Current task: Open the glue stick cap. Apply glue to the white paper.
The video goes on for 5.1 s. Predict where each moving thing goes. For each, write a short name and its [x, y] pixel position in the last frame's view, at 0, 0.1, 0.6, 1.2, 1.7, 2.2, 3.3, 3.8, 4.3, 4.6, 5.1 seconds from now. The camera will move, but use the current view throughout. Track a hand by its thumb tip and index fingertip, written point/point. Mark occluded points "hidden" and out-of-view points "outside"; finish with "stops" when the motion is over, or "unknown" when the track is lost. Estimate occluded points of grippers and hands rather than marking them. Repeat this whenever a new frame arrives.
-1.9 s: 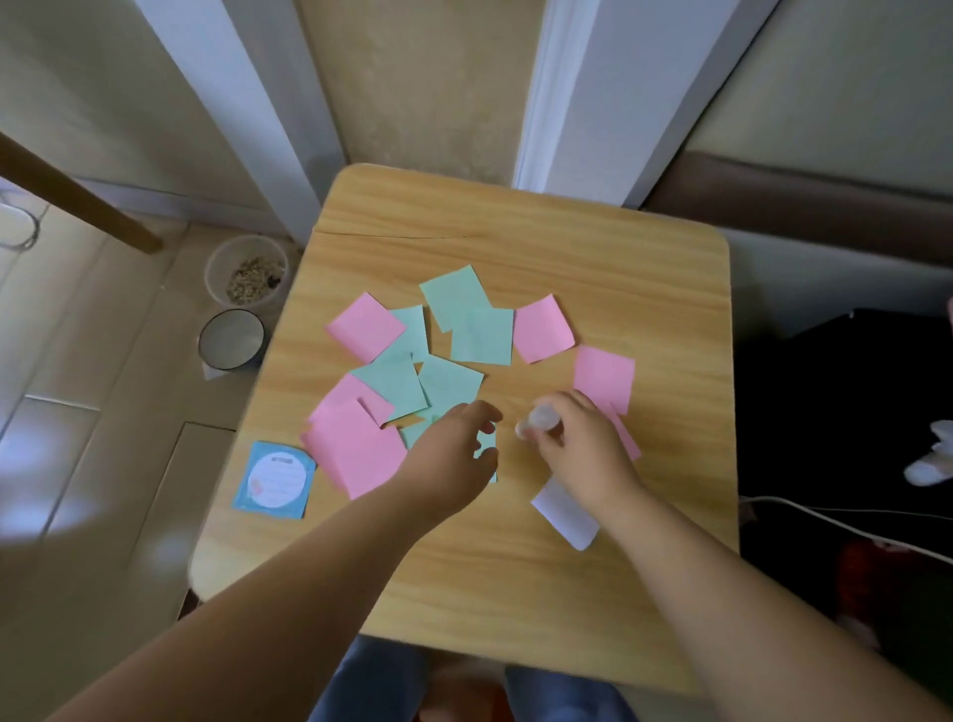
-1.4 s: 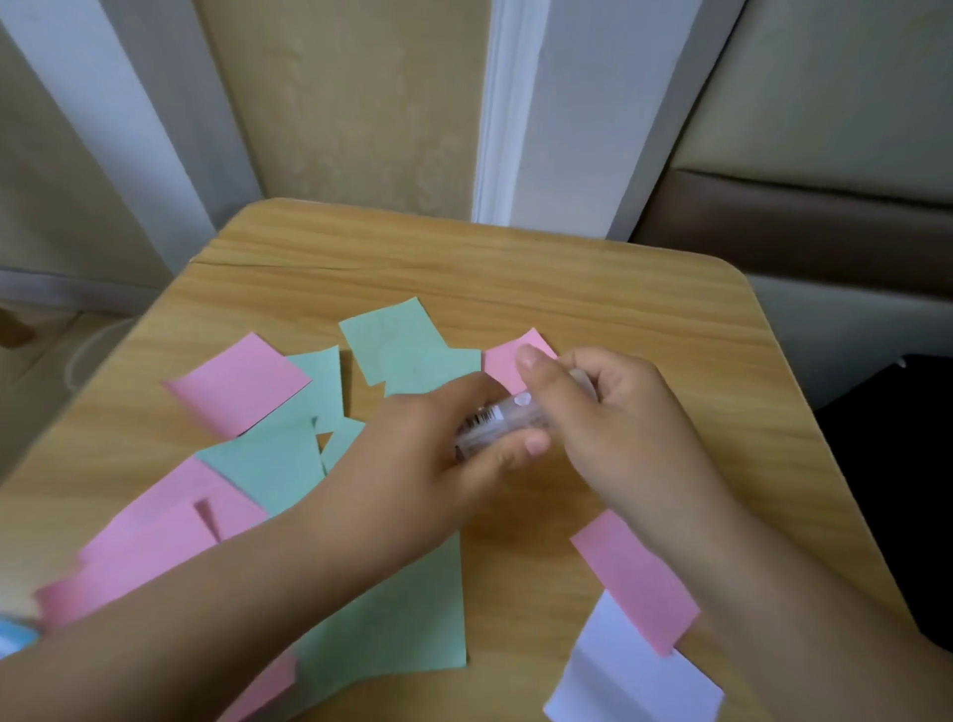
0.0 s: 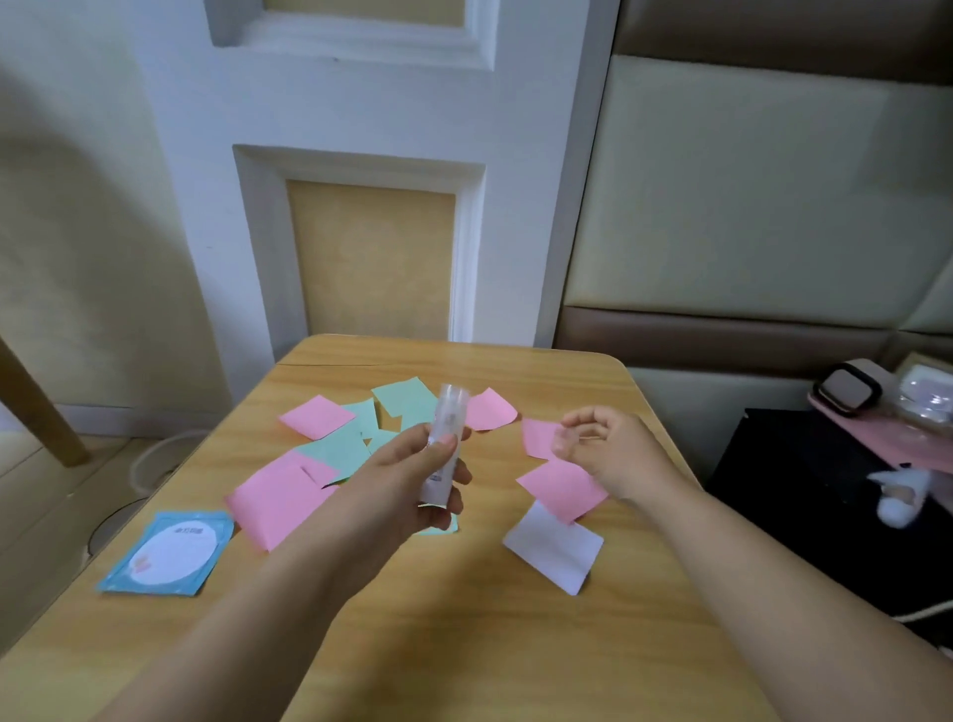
glue stick: [442, 445] [446, 432] [454, 415] [466, 435] [445, 435] [434, 444] [443, 447] stops
left hand: [455, 433]/[475, 437] [459, 424]/[469, 420] [466, 417]/[474, 415] [474, 435]/[496, 445] [442, 433]/[472, 445] [437, 445]/[468, 451] [444, 448]/[479, 449] [449, 450]/[484, 450] stops
right hand: [552, 442]/[560, 425] [551, 418]/[553, 399] [535, 402]/[531, 386] [473, 482]/[479, 469] [470, 455]/[436, 505] [451, 479]/[432, 516] [466, 463]/[445, 518] [475, 460]/[446, 522] [470, 466]/[452, 533] [480, 466]/[441, 533] [486, 450]/[432, 517]

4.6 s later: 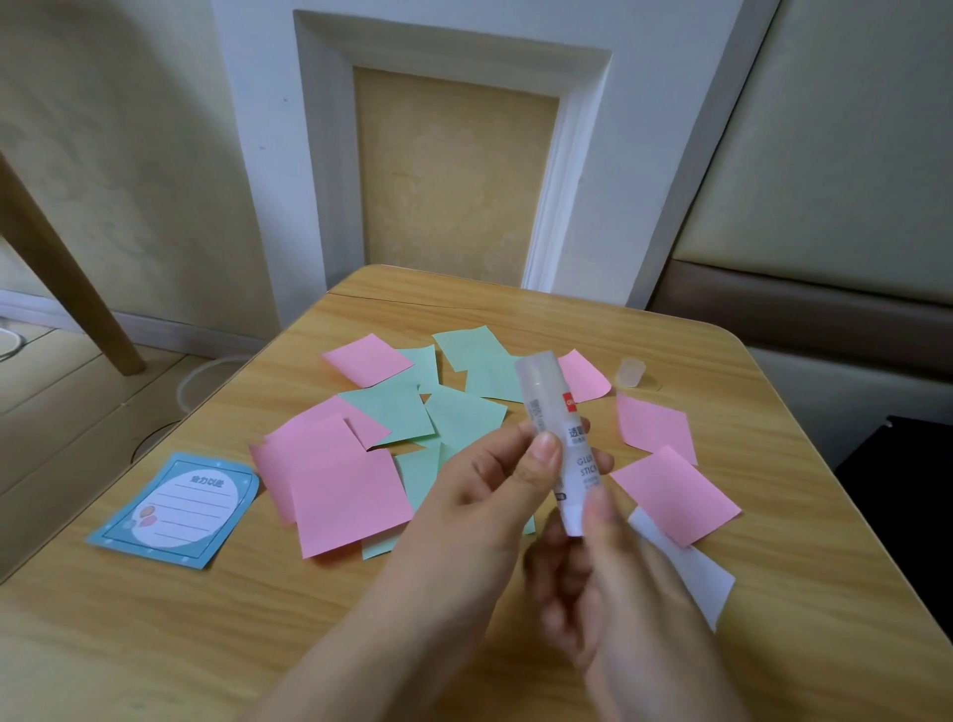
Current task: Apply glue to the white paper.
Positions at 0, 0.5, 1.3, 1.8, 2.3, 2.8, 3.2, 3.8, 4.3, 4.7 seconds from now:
glue stick: [563, 442] [563, 442] [571, 449] [575, 452] [687, 457] [812, 508] [789, 512] [722, 550] [695, 567] [722, 558]
white paper square: [695, 575] [695, 575] [695, 575] [695, 575] [695, 575] [692, 587] [685, 630] [638, 640] [617, 620] [613, 615]
left hand: [565, 439]/[611, 452] [565, 445]/[614, 453] [570, 452]/[626, 454] [578, 457]/[631, 460] [628, 519]/[635, 500] [604, 557]/[616, 561] [607, 609]/[602, 625] [585, 615]/[589, 593] [573, 631]/[556, 612] [602, 720]/[571, 670]
right hand: [616, 475]/[539, 563] [627, 451]/[531, 540] [625, 469]/[543, 580] [639, 478]/[538, 574] [687, 467]/[646, 480] [782, 503]/[768, 500] [763, 514]/[754, 506] [659, 579]/[681, 539] [648, 598]/[673, 582] [702, 536]/[703, 526]

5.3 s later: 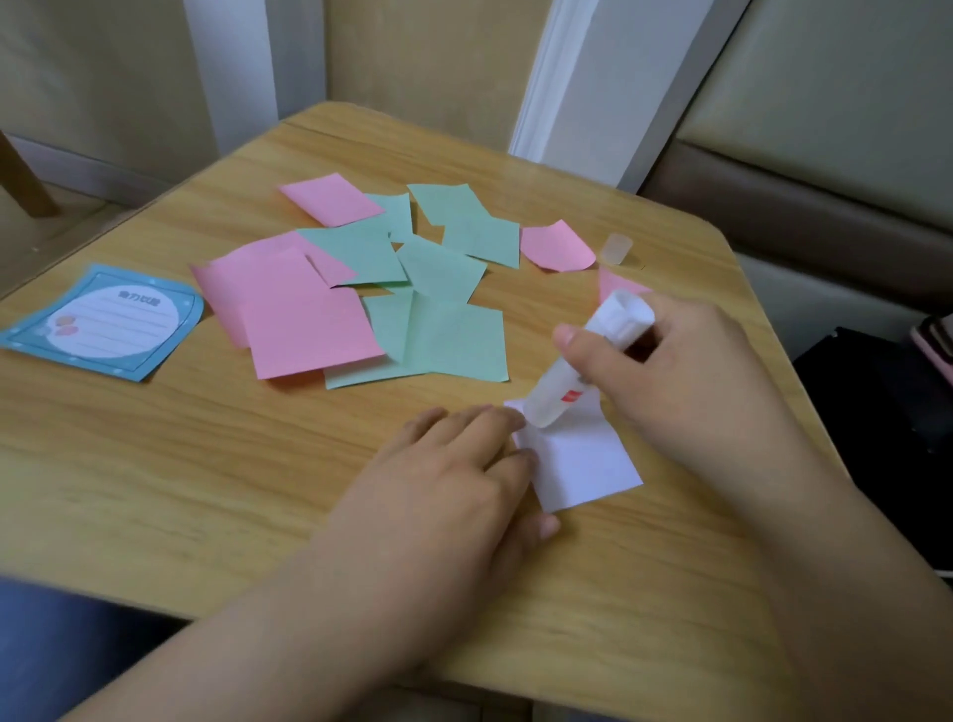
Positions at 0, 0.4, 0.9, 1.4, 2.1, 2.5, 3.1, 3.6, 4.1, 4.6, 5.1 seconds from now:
glue stick: [587, 360] [607, 337] [576, 342] [623, 346] [628, 350] [590, 363] [671, 381] [616, 380] [626, 389] [678, 393] [679, 394]
left hand: [539, 510]/[508, 480] [538, 472]/[495, 452] [537, 474]/[502, 452] [541, 475]/[503, 457] [536, 482]/[503, 464] [532, 471]/[500, 462] [535, 472]/[503, 460] [532, 467]/[504, 464] [530, 467]/[504, 467] [533, 460]/[523, 457] [517, 483]/[522, 480]
right hand: [561, 323]/[592, 365] [584, 300]/[624, 355] [545, 314]/[574, 353] [600, 317]/[619, 356] [607, 309]/[637, 365] [565, 332]/[590, 374] [650, 349]/[688, 400] [597, 347]/[613, 394] [607, 356]/[633, 404] [654, 364]/[681, 411] [656, 364]/[687, 413]

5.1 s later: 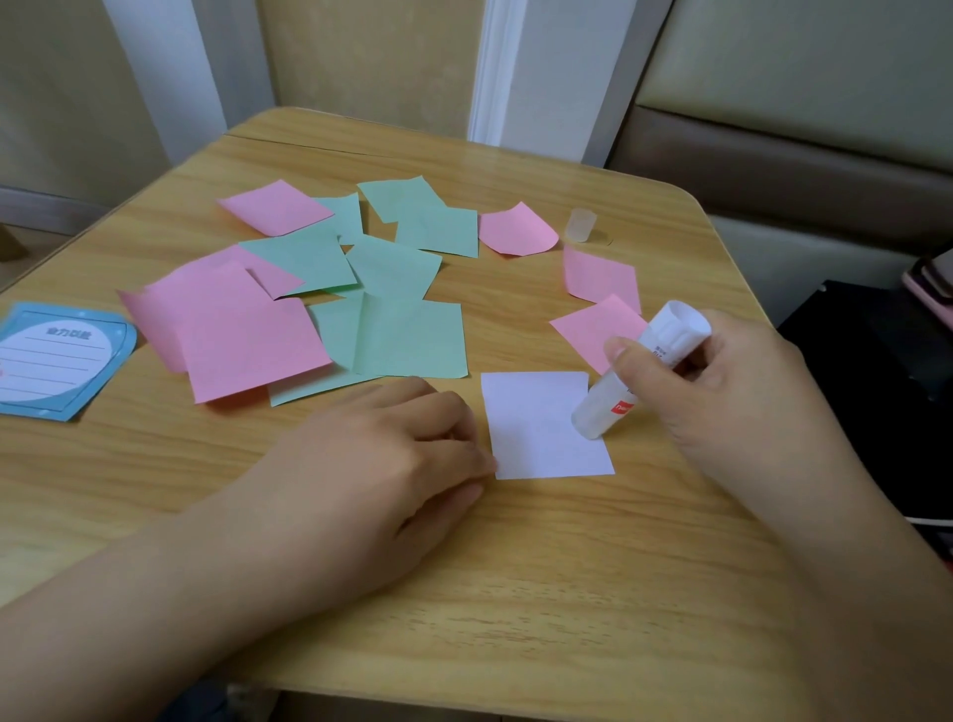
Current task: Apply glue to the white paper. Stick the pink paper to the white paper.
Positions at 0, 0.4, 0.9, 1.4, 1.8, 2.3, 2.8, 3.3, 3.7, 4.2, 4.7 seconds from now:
glue stick: [639, 371] [670, 340] [559, 392] [606, 392] [669, 397] [581, 416] [661, 414] [639, 295] [517, 235] [507, 246] [511, 249]
pink paper square: [597, 330] [597, 330] [597, 330] [597, 330] [597, 330] [597, 330] [597, 330] [597, 330] [597, 330] [597, 330] [616, 330]
left hand: [476, 484]/[487, 478] [480, 482]/[473, 487] [481, 484]/[484, 484] [473, 495]/[488, 473] [500, 485]/[490, 493] [503, 473]/[504, 480] [490, 482]/[480, 494] [509, 463]/[502, 467] [466, 354]/[471, 334] [453, 337]/[463, 316] [462, 373]/[472, 348]
right hand: [610, 342]/[651, 390] [645, 300]/[683, 360] [538, 349]/[570, 407] [588, 349]/[632, 409] [643, 357]/[671, 412] [572, 369]/[605, 437] [644, 370]/[663, 420] [635, 299]/[613, 298] [509, 264]/[512, 231] [491, 284]/[519, 230] [611, 359]/[648, 342]

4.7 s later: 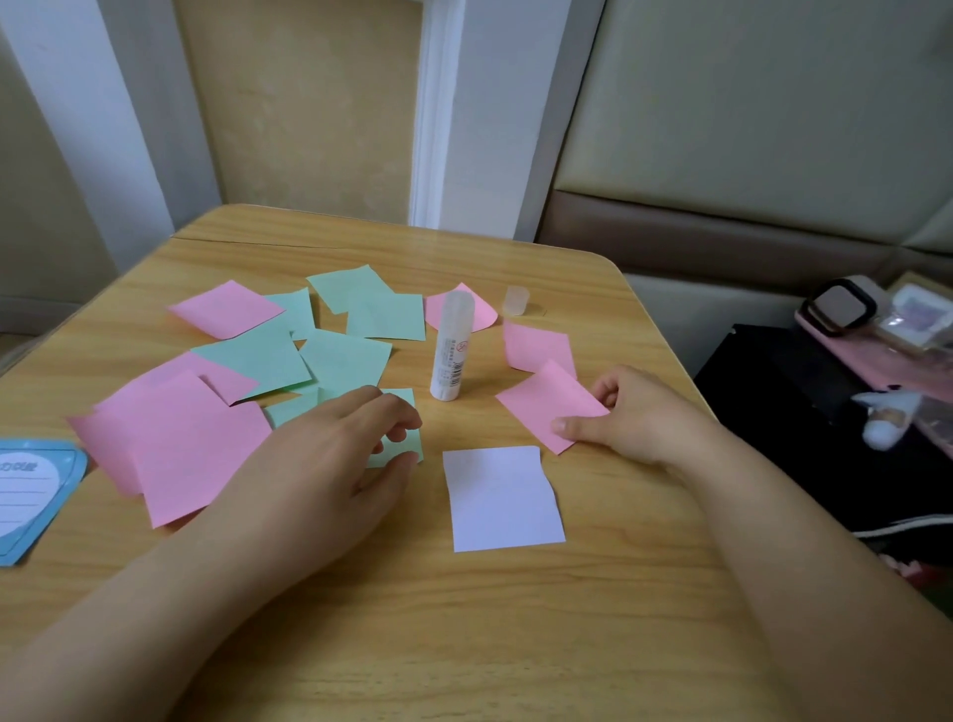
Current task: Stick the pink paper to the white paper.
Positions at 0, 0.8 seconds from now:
pink paper square: [552, 405] [542, 464]
left hand: [417, 463]/[424, 438] [455, 495]/[438, 505]
right hand: [554, 425]/[585, 406] [562, 440]/[557, 392]

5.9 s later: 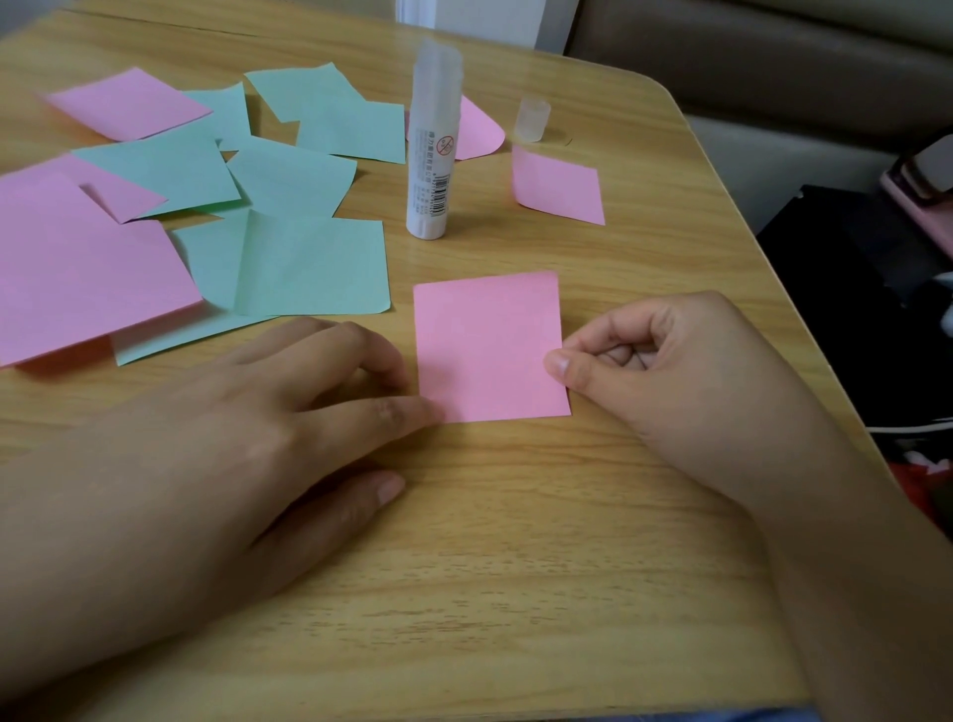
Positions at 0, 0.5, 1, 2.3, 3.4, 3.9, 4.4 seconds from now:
right hand: [537, 360]/[550, 377] [529, 365]/[536, 356] [511, 373]/[520, 350] [525, 346]/[487, 299] [504, 376]/[488, 335] [531, 363]/[519, 329] [538, 352]/[505, 323]

